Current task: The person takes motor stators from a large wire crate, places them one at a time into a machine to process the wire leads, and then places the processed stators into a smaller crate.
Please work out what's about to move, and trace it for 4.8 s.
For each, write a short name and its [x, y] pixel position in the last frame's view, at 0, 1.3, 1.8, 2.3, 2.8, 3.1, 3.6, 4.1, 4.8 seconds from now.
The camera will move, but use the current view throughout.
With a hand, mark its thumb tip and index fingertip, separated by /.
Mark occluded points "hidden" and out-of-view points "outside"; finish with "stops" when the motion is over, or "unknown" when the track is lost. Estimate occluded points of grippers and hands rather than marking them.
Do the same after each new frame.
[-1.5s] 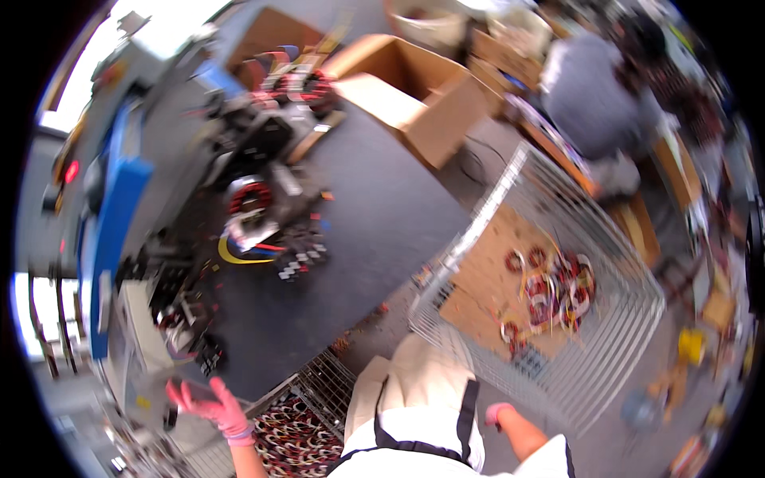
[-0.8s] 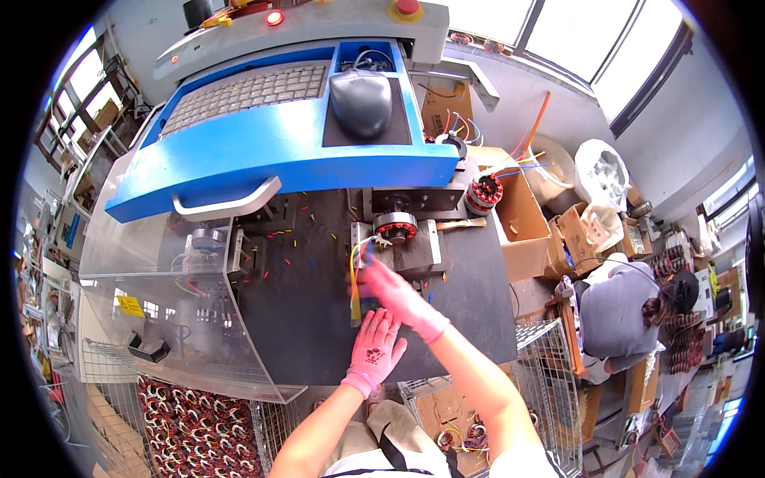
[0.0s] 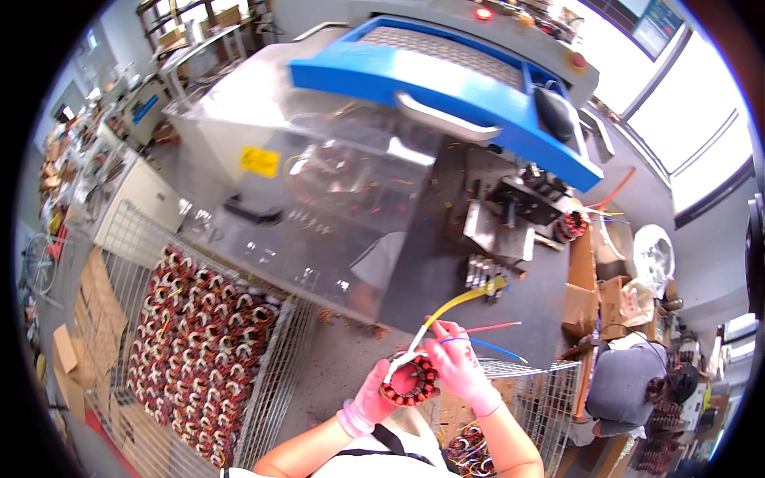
red motor stator with colored leads: [410, 379] [172, 473] [161, 391] [164, 392] [156, 397] hidden hidden hidden hidden
red motor stator with colored leads: [479, 406] [479, 406] [479, 406] [479, 406] [479, 406] [479, 406] [479, 406] [476, 404] [465, 454]
left hand: [378, 356]/[424, 352] [183, 472]/[189, 457] outside outside outside [159, 475]/[145, 475] [375, 416]/[370, 393] [437, 372]/[440, 354] [442, 434]/[440, 429]
right hand: [425, 349]/[428, 325] [199, 475]/[202, 465] [181, 394]/[178, 391] [184, 391]/[184, 391] [244, 396]/[245, 388] [397, 420]/[401, 418] [438, 463]/[437, 463] [463, 400]/[474, 401] [453, 460]/[458, 458]

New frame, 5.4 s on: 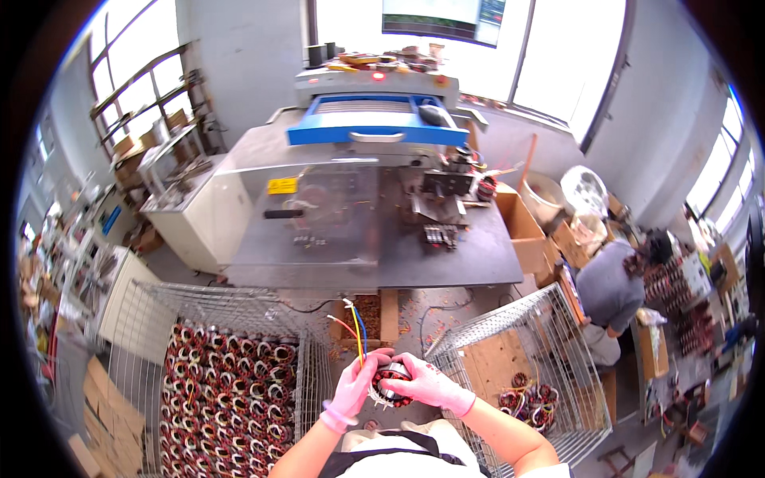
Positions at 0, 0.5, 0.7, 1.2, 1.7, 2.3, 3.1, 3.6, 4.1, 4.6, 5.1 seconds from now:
red motor stator with colored leads: [392, 384] [424, 327] [447, 287] [467, 240] [448, 238] [451, 246] [433, 199] stops
left hand: [371, 361]/[382, 357] [263, 332]/[265, 332] [381, 293]/[378, 285] [438, 233]/[428, 226] [437, 232]/[429, 227] [432, 226]/[428, 233] [419, 232]/[420, 230] [425, 228]/[423, 225] [438, 269]/[433, 249] [433, 277]/[430, 260] [433, 274]/[430, 258]
right hand: [385, 382]/[394, 363] [426, 315]/[430, 310] [444, 281]/[447, 279] [460, 246]/[463, 245] [445, 240]/[451, 243] [454, 240]/[452, 248] [429, 205]/[430, 192] [425, 213]/[425, 218] [433, 220]/[434, 222] [433, 225]/[434, 225] [431, 226]/[433, 226]

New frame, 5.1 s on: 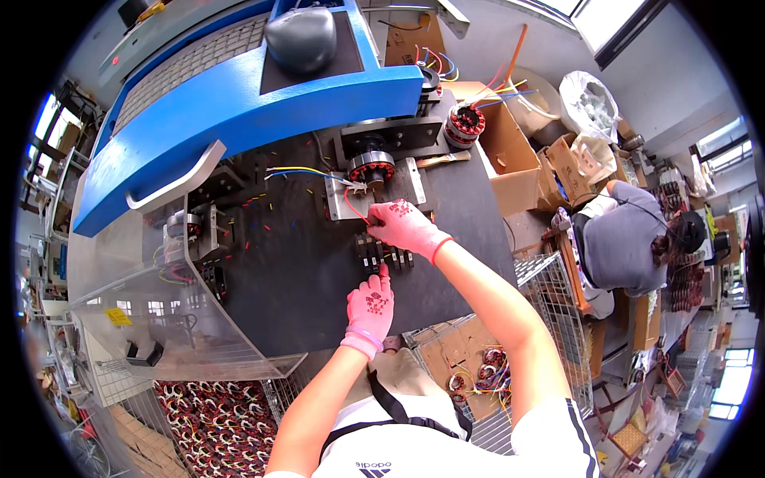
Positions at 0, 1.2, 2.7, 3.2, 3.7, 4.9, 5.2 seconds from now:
left hand: [388, 292]/[380, 267] [328, 234]/[316, 225] [378, 294]/[375, 267] [377, 289]/[371, 266] [339, 224]/[358, 218] [372, 295]/[366, 272] [375, 316]/[369, 295]
right hand: [372, 231]/[377, 225] [367, 232]/[371, 224] [371, 226]/[376, 226] [366, 233]/[371, 227] [347, 199]/[341, 215] [359, 238]/[364, 229] [395, 178]/[396, 159]

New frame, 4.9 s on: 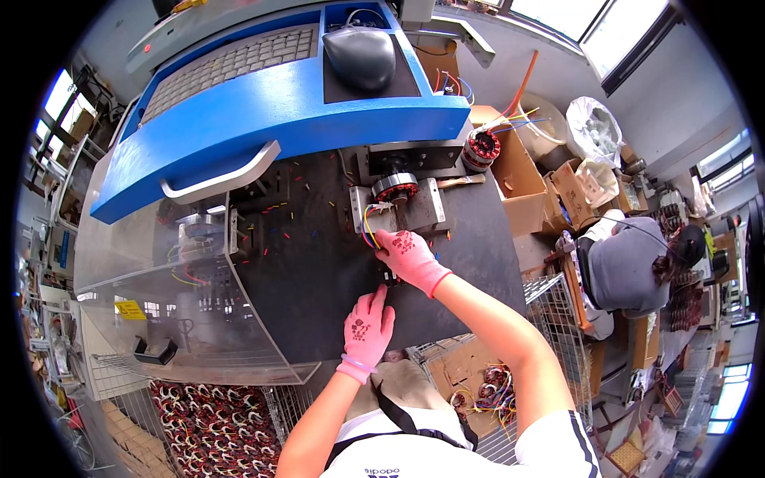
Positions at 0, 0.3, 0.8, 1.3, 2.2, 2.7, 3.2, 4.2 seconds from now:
clear sliding safety cover with yellow label: [171, 306] [171, 306] [171, 306] [171, 306] [171, 306] [171, 306] [171, 301] [465, 230]
left hand: [389, 307]/[384, 284] [391, 327]/[386, 307] [400, 344]/[394, 324] [402, 323]/[394, 293] [409, 310]/[401, 280] [407, 314]/[398, 286] [387, 387]/[387, 369] [232, 324]/[215, 304]
right hand: [378, 251]/[382, 243] [416, 195]/[418, 177] [410, 192]/[400, 165] [389, 254]/[389, 242] [395, 246]/[396, 238] [393, 251]/[395, 243] [285, 377]/[279, 365] [577, 283]/[566, 280]

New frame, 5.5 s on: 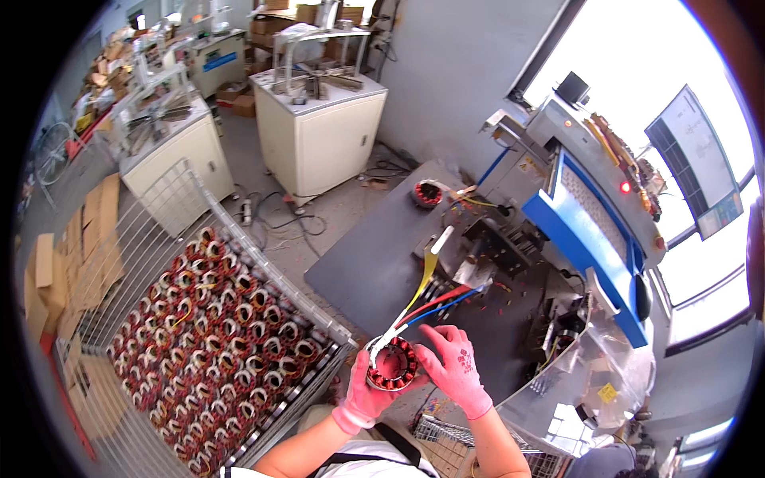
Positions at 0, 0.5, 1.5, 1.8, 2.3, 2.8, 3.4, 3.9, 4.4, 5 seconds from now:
red motor stator with colored leads: [392, 363] outside [184, 470] [168, 384] [166, 367] [170, 367] [162, 370] hidden hidden hidden
left hand: [360, 349]/[408, 339] outside/[362, 459] outside outside outside outside [128, 473]/[125, 469] [192, 463]/[171, 444] [462, 459]/[467, 439] [464, 451]/[474, 435]
right hand: [420, 349]/[425, 326] [380, 434]/[364, 421] [214, 477]/[208, 467] [187, 389]/[183, 385] [183, 369]/[181, 368] [186, 367]/[183, 365] [252, 415]/[251, 407] outside outside outside

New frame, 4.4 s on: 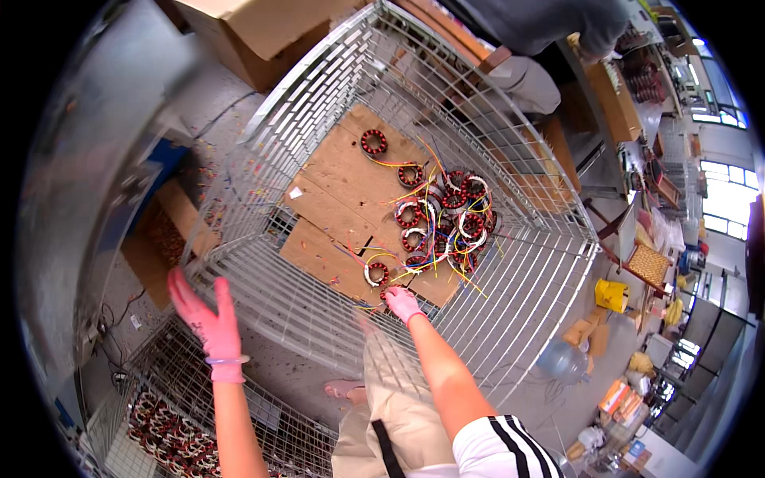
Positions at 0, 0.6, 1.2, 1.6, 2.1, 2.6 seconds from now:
red motor stator with colored leads: [377, 274] [372, 282] [228, 466] outside hidden hidden
left hand: [221, 284]/[177, 273] [214, 269]/[170, 259] [165, 457]/[199, 426] unknown
right hand: [383, 295]/[385, 292] [375, 283]/[382, 278] outside/[222, 433] unknown

